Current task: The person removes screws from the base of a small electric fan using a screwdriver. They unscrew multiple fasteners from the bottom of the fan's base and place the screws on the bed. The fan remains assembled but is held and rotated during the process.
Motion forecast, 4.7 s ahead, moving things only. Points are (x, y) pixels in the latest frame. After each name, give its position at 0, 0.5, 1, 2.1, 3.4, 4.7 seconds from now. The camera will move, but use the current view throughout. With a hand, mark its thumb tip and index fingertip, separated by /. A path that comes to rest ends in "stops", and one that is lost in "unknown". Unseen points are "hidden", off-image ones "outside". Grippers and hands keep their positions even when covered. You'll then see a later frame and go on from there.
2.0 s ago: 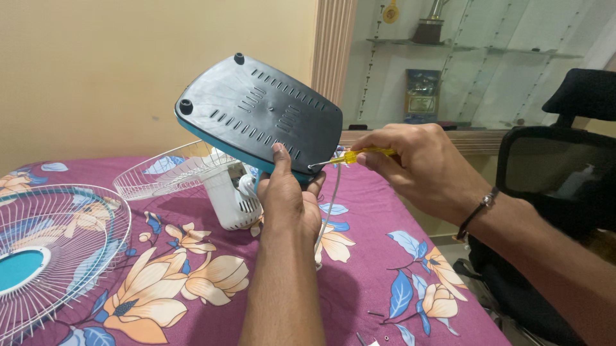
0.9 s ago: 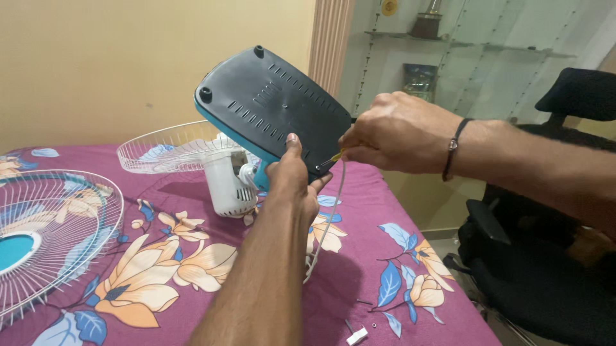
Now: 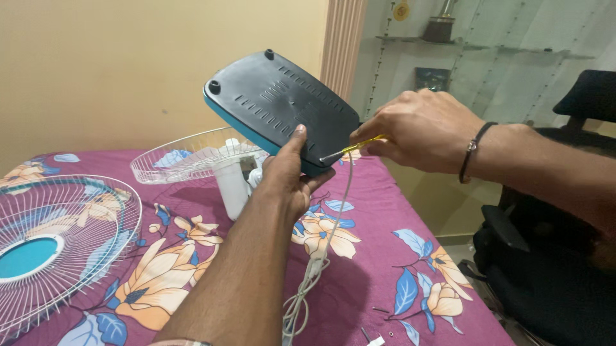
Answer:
teal and white table fan: (267, 130) (276, 130) (275, 124) (271, 122) (272, 123) (284, 147)
yellow screwdriver: (358, 146) (361, 141) (363, 135) (353, 139) (352, 137) (356, 180)
left hand: (301, 126)/(312, 138) (312, 127)/(319, 143) (309, 116)/(311, 131) (301, 118)/(304, 133) (306, 120)/(307, 136) (329, 157)/(327, 168)
right hand: (367, 157)/(354, 140) (372, 184)/(356, 180) (369, 142)/(358, 127) (364, 141)/(352, 132) (362, 140)/(345, 129) (358, 174)/(376, 176)

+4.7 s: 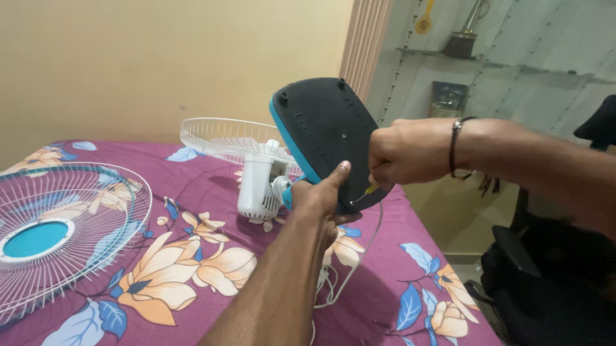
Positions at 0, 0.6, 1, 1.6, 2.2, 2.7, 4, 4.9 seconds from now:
teal and white table fan: (303, 152) (308, 153) (296, 137) (298, 134) (306, 147) (312, 154) stops
yellow screwdriver: (372, 188) (386, 198) (370, 178) (364, 167) (364, 190) (373, 206) (368, 209) (350, 197)
left hand: (347, 164)/(343, 175) (345, 166)/(342, 176) (328, 139)/(327, 155) (332, 137)/(329, 156) (342, 160)/(331, 168) (341, 167)/(329, 179) (335, 162)/(327, 175) (328, 163)/(323, 177)
right hand: (375, 183)/(392, 186) (382, 188)/(388, 213) (366, 166)/(373, 182) (365, 171)/(358, 162) (368, 189)/(366, 197) (369, 193)/(368, 218) (362, 195)/(368, 209) (372, 204)/(357, 201)

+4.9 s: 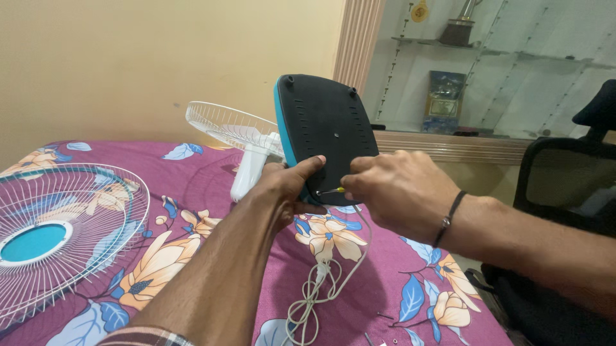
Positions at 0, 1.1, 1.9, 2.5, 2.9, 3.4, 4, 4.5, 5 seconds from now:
teal and white table fan: (302, 144) (306, 149) (298, 141) (319, 218) (308, 231) (306, 233) (306, 240) (309, 232) (312, 229)
yellow screwdriver: (344, 189) (345, 207) (356, 201) (405, 214) (397, 241) (413, 268) (395, 290) (379, 310) (379, 310)
left hand: (321, 155)/(317, 169) (321, 170)/(315, 179) (307, 153)/(310, 170) (331, 270)/(303, 246) (306, 312)/(296, 271) (290, 316)/(273, 289) (296, 226)/(242, 175) (334, 217)/(317, 200) (332, 234)/(314, 214)
right hand: (365, 195)/(350, 193) (343, 205)/(347, 221) (355, 198)/(349, 210) (394, 203)/(393, 207) (382, 238)/(376, 238) (407, 256)/(404, 260) (388, 293)/(387, 286) (400, 325)/(400, 304) (429, 280)/(426, 262)

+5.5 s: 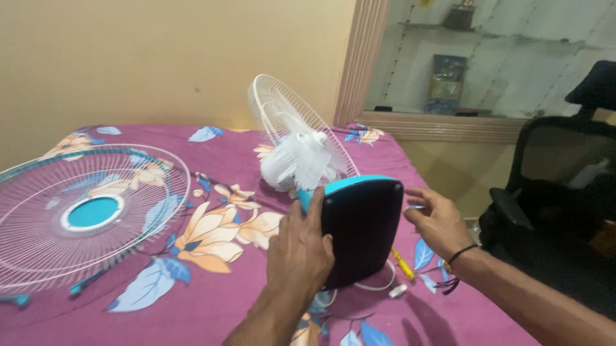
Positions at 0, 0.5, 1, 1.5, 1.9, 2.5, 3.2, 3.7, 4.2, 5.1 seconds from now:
teal and white table fan: (334, 199) (313, 212) (324, 204) (351, 204) (349, 194) (335, 191) (300, 196) (301, 193) (289, 188) (264, 180)
left hand: (329, 240)/(317, 188) (272, 286)/(265, 255) (310, 236)/(292, 214) (414, 197)/(387, 168) (422, 209)/(391, 177) (374, 205)/(337, 173) (263, 184)/(256, 163) (253, 160)/(202, 147) (224, 159)/(180, 163) (248, 193)/(169, 197)
right hand: (407, 211)/(405, 191) (375, 235)/(397, 204) (402, 183)/(414, 161) (422, 186)/(420, 173) (401, 195)/(394, 183) (362, 215)/(345, 195) (361, 210)/(345, 182) (360, 209)/(338, 181) (347, 198)/(335, 186) (321, 177)/(315, 169)

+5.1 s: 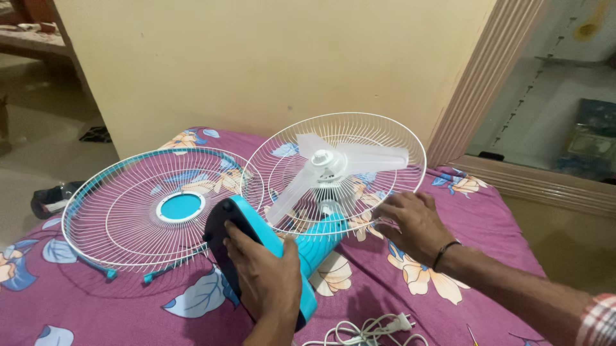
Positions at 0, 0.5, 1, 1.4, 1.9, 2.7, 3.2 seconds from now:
teal and white table fan: (313, 223) (304, 222) (301, 225) (309, 226) (312, 235) (387, 226) (382, 218)
left hand: (291, 236)/(219, 224) (281, 238)/(214, 232) (289, 247)/(216, 252) (289, 255)/(220, 256) (281, 258)/(220, 243) (325, 216)/(311, 198) (318, 209)/(307, 198)
right hand: (378, 230)/(373, 218) (416, 164)/(428, 145) (374, 175)/(389, 191) (383, 199)/(376, 205) (396, 208)/(382, 217) (463, 211)/(450, 222) (448, 202)/(443, 208)

